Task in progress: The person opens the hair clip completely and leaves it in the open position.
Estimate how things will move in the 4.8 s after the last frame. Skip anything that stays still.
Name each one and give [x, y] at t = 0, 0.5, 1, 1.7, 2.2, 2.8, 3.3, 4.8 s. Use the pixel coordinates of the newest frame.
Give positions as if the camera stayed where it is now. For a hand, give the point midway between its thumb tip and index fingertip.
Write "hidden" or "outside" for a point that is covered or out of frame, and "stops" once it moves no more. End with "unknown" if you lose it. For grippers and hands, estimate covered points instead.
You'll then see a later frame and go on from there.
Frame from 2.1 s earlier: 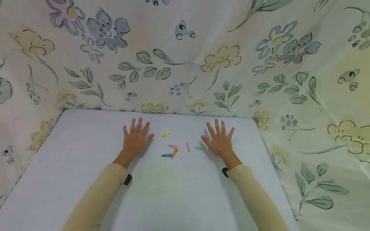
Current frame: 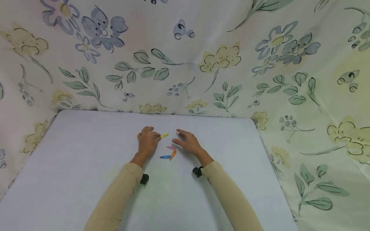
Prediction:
yellow hair clip: [165, 135] [165, 138] [172, 139] [175, 139] [175, 138] [175, 137] [176, 137] [170, 139]
left hand: [159, 137] [160, 139] [167, 141] [170, 139] [170, 138] [171, 138] [171, 137] [166, 139]

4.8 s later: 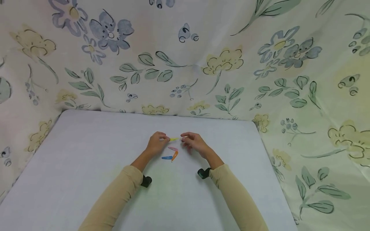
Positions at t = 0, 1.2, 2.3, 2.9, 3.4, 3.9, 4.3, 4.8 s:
left hand: [168, 140] [169, 147] [169, 150] [170, 149] [171, 146] [171, 145] stops
right hand: [181, 138] [178, 143] [176, 150] [176, 149] [178, 147] stops

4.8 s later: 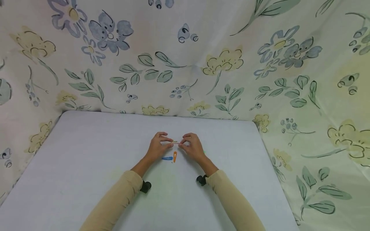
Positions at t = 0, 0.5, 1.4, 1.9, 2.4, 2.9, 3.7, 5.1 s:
orange hair clip: [175, 157] [175, 157] [175, 157] [175, 157] [175, 153] [174, 150] [175, 147] [176, 146]
left hand: [172, 143] [172, 144] [169, 148] [169, 152] [170, 153] [169, 152] [169, 148] [171, 147]
right hand: [179, 145] [179, 146] [177, 150] [174, 153] [176, 152] [177, 148] [177, 148] [180, 147]

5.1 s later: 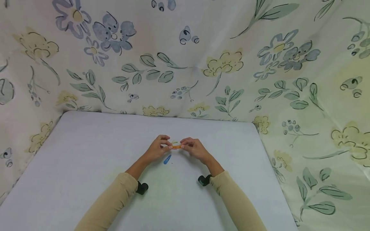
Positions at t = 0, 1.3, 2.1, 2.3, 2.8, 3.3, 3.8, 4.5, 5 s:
blue hair clip: [167, 159] [167, 159] [167, 159] [167, 159] [168, 159] [169, 160] [171, 156] [174, 148] [174, 145]
left hand: [171, 148] [169, 149] [165, 160] [165, 161] [166, 162] [166, 163] [167, 158] [169, 149] [170, 144]
right hand: [180, 148] [182, 148] [172, 154] [172, 155] [171, 156] [172, 157] [174, 154] [178, 148] [179, 145]

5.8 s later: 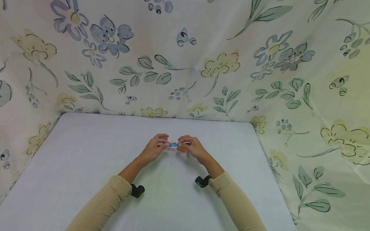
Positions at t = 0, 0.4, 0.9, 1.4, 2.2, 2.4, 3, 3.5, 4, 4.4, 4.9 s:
blue hair clip: [173, 145] [174, 146] [174, 147] [174, 149] [173, 157] stops
left hand: [169, 146] [168, 147] [169, 147] [170, 151] [168, 152] [170, 151] [179, 149] [185, 148] [187, 149] [185, 149] [184, 149]
right hand: [177, 145] [177, 147] [179, 148] [178, 149] [183, 151] [188, 150] [195, 153] [191, 153] stops

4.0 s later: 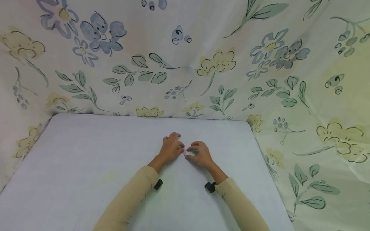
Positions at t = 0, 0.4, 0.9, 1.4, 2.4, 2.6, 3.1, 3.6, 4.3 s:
light pink hair clip: [185, 153] [184, 151] [184, 150] [184, 147] [179, 144] [179, 143] [179, 143] [179, 143] [182, 147]
left hand: [184, 149] [182, 149] [181, 149] [179, 148] [174, 144] [174, 144] [175, 144] [174, 144] [174, 149]
right hand: [186, 154] [187, 154] [188, 153] [187, 148] [183, 144] [183, 144] [183, 145] [183, 143] [186, 144]

